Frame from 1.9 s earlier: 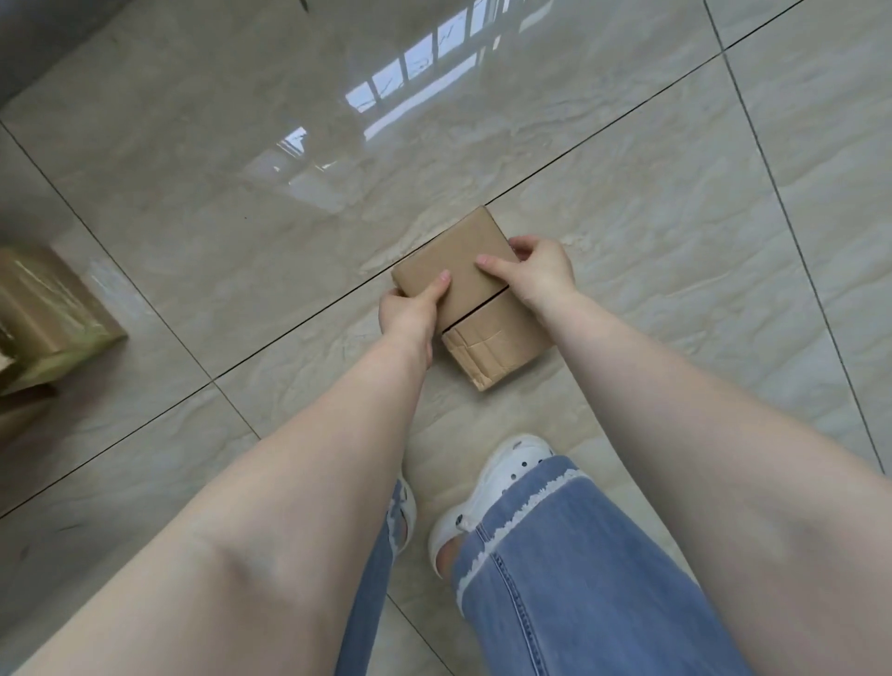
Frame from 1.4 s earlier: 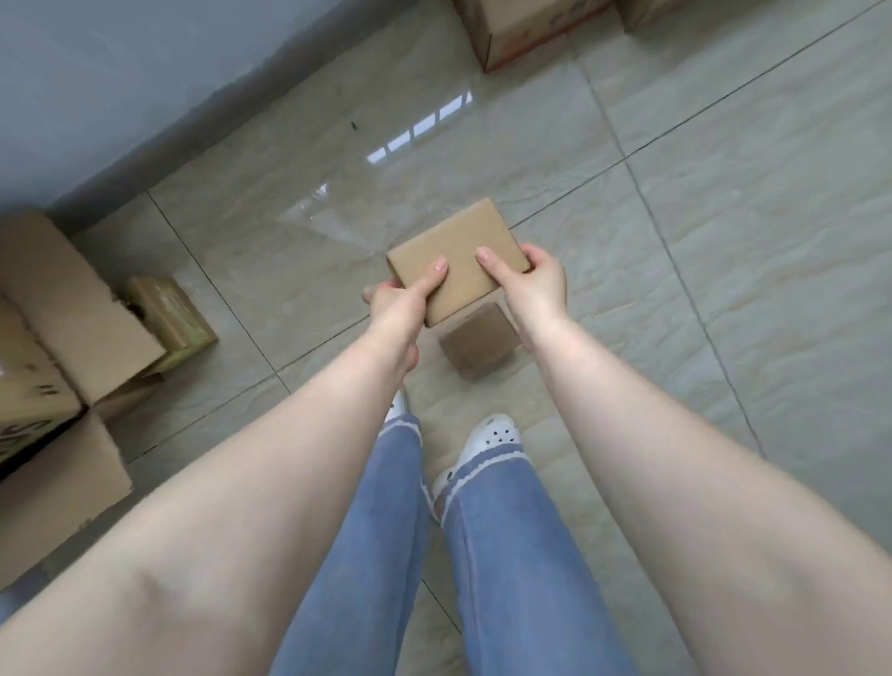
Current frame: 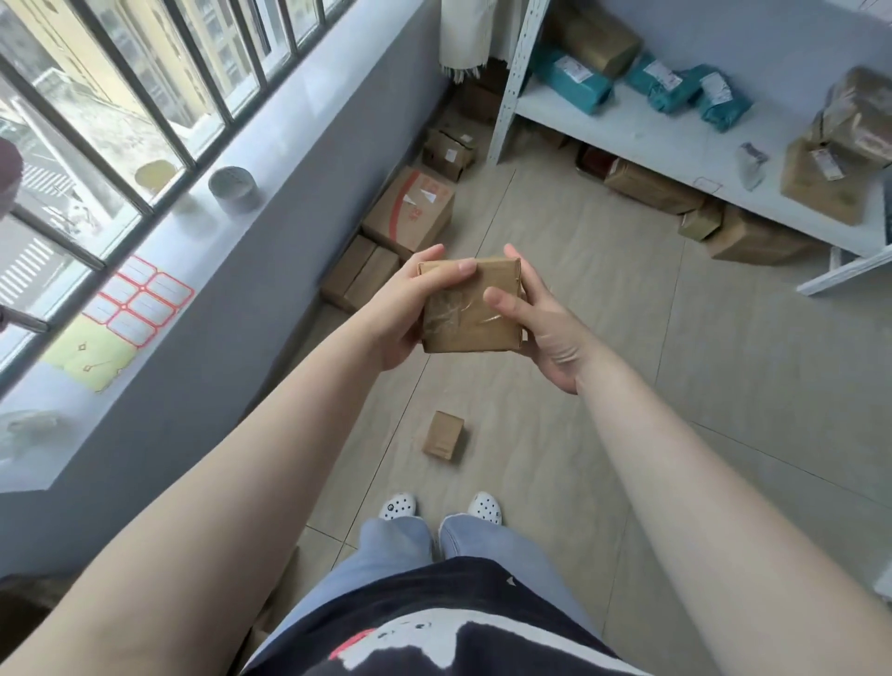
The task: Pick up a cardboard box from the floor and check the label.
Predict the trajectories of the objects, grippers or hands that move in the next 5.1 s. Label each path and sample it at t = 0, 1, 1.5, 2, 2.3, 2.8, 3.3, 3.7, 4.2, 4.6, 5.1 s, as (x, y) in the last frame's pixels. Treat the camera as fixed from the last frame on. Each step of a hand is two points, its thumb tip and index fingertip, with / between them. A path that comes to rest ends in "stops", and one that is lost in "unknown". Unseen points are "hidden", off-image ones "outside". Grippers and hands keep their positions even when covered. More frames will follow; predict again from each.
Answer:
small cardboard box with EMS shipping label: (471, 305) (468, 295) (461, 307) (457, 247) (457, 247) (515, 236) (589, 269) (762, 299) outside outside outside
left hand: (478, 273)/(452, 251) (452, 229)/(475, 269) (479, 292)/(471, 262) (479, 244)/(391, 248) (469, 269)/(408, 225) (522, 261)/(452, 172) (573, 299)/(556, 215) (742, 317)/(714, 253) outside/(858, 226) (873, 115)/(847, 93) outside
right hand: (483, 295)/(502, 251) (484, 255)/(497, 240) (478, 259)/(480, 241) (500, 243)/(509, 248) (494, 290)/(506, 264) (531, 274)/(522, 273) (602, 311)/(573, 301) (772, 334)/(738, 333) outside/(886, 289) outside/(876, 137) outside

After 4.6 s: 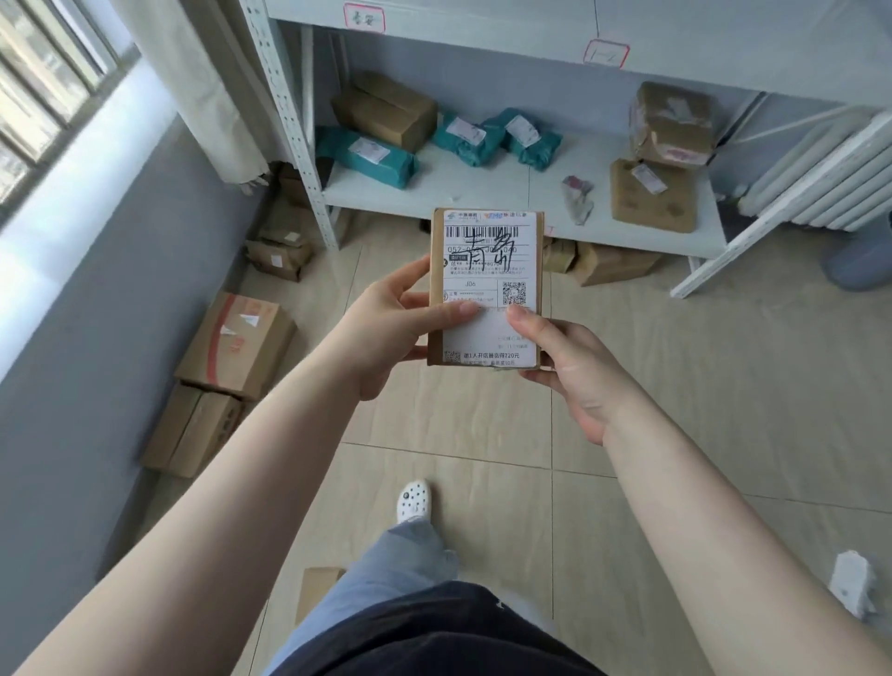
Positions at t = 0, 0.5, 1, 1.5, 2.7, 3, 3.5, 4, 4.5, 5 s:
small cardboard box with EMS shipping label: (485, 289) (497, 106) outside outside outside outside outside outside outside outside
left hand: (470, 311)/(460, 265) (494, 107)/(476, 93) outside outside outside outside outside outside outside outside
right hand: (505, 309)/(489, 333) (513, 110)/(504, 121) outside outside outside outside outside outside outside outside

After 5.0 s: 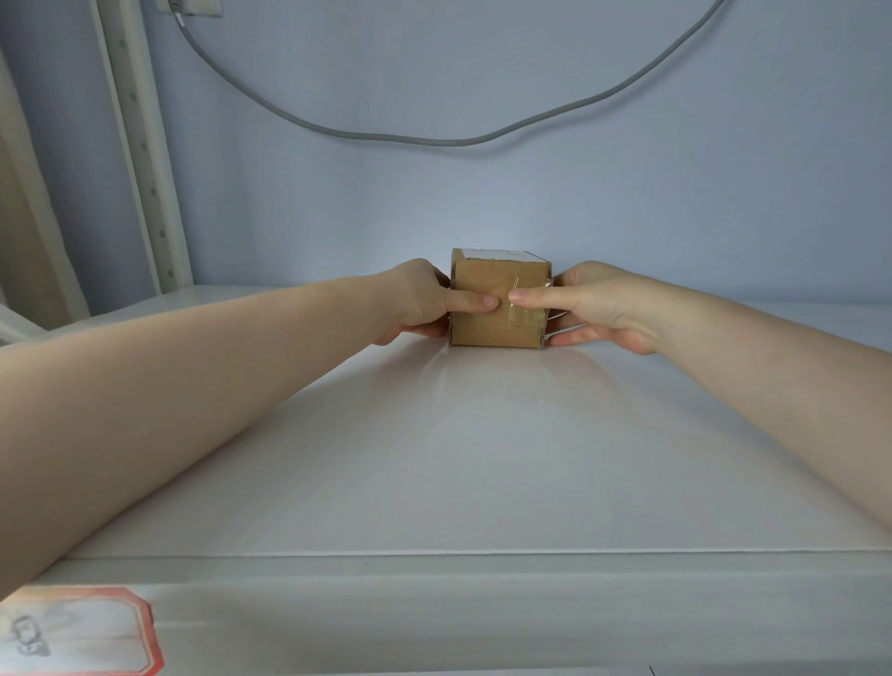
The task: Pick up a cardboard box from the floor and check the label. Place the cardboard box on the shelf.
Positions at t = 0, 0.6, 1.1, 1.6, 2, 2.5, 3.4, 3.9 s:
left hand: (511, 306)/(473, 302) (493, 303)/(463, 306) (507, 296)/(460, 293) (511, 297)/(449, 284) (506, 294)/(446, 278) (473, 287)/(455, 287) unknown
right hand: (506, 299)/(513, 305) (498, 298)/(510, 302) (499, 299)/(511, 304) (500, 298)/(513, 298) (507, 296)/(542, 279) (567, 270)/(560, 270) unknown

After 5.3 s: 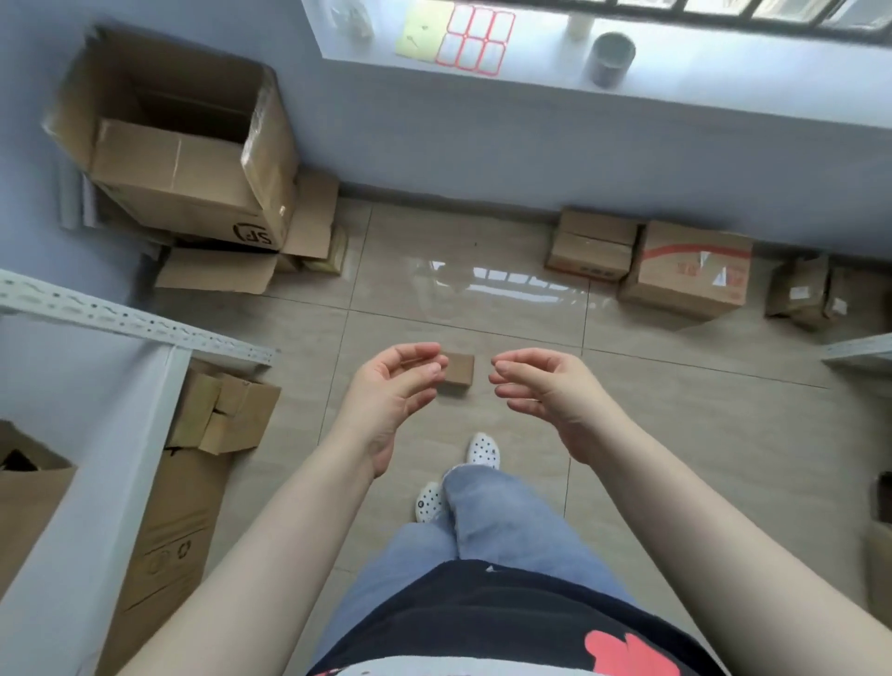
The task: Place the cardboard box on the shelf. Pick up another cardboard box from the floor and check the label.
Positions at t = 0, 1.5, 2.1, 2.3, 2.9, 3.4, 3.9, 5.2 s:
small taped cardboard box with scribbled label: (454, 369) (454, 369) (454, 369) (454, 369) (457, 349) (473, 312) (450, 238) (457, 153)
left hand: (439, 369)/(439, 349) (467, 286)/(476, 283) (464, 350)/(467, 340) (456, 358)/(458, 347) (460, 344)/(454, 328) (474, 303)/(512, 267) (426, 207)/(546, 201) (449, 102)/(518, 136)
right hand: (496, 364)/(492, 362) (477, 339)/(476, 341) (454, 369)/(450, 388) (450, 367)/(446, 385) (454, 347)/(447, 351) (478, 308)/(474, 318) (458, 219)/(474, 238) (441, 68)/(496, 167)

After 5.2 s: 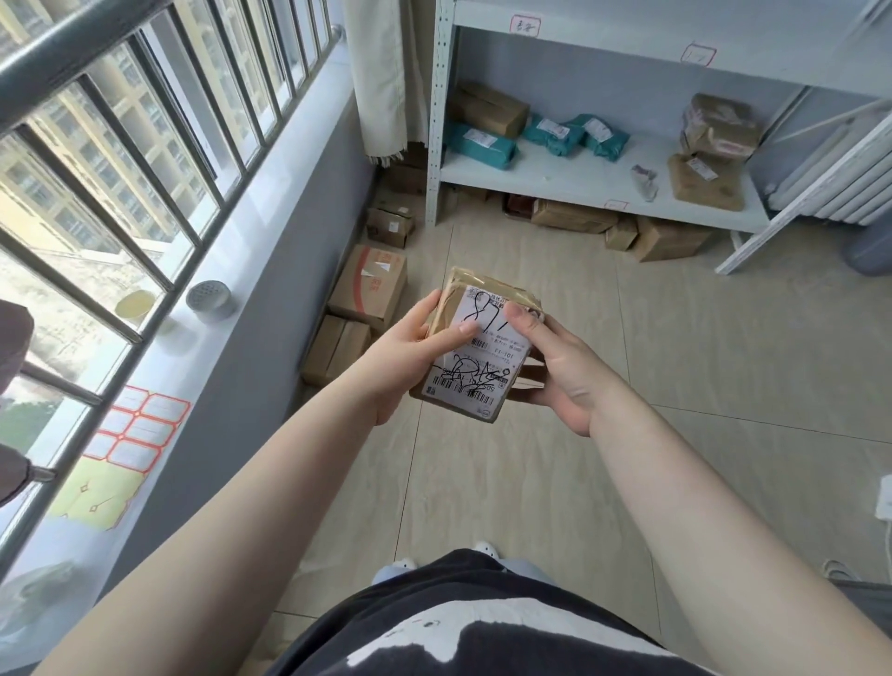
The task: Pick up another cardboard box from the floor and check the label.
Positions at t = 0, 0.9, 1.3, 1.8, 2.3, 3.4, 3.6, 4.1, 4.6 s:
small taped cardboard box with scribbled label: (475, 344) (461, 315) (448, 307) (468, 303) (469, 304) (616, 161) (618, 129) (629, 63) (631, 18)
left hand: (480, 326)/(472, 300) (469, 303)/(362, 308) (469, 305)/(432, 305) (469, 326)/(434, 264) (457, 336)/(447, 267) (623, 161)/(602, 140) (625, 126)/(609, 110) (628, 60)/(624, 46) (637, 11)/(627, 4)
right hand: (498, 309)/(493, 317) (476, 301)/(492, 304) (475, 319)/(478, 311) (483, 303)/(498, 278) (482, 325)/(502, 274) (638, 156)/(632, 147) (639, 123)/(633, 117) (641, 58)/(642, 55) (645, 12)/(642, 8)

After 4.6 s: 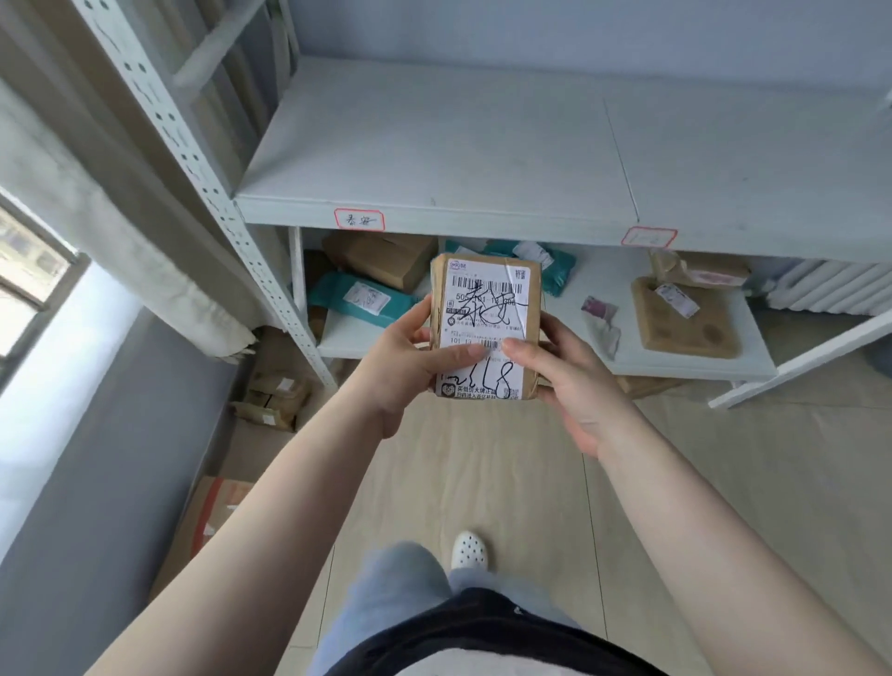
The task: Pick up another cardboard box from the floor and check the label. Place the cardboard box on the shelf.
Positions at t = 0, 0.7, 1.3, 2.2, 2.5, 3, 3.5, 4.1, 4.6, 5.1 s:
small taped cardboard box with scribbled label: (485, 328) (489, 149) (501, 92) (505, 99) (506, 95) (506, 90) stops
left hand: (484, 353)/(471, 303) (485, 162)/(480, 131) (501, 92)/(465, 99) (503, 93)/(493, 108) (507, 102)/(470, 104) (499, 115)/(483, 82) (495, 112)/(480, 85) (497, 110)/(480, 79) (498, 111)/(480, 92) (499, 112)/(476, 92)
right hand: (504, 345)/(506, 307) (501, 159)/(503, 148) (511, 88)/(512, 86) (514, 88)/(512, 99) (517, 89)/(514, 100) (509, 113)/(514, 106) (507, 111)/(512, 105) (508, 111)/(514, 104) (508, 111)/(516, 102) (505, 110)/(529, 94)

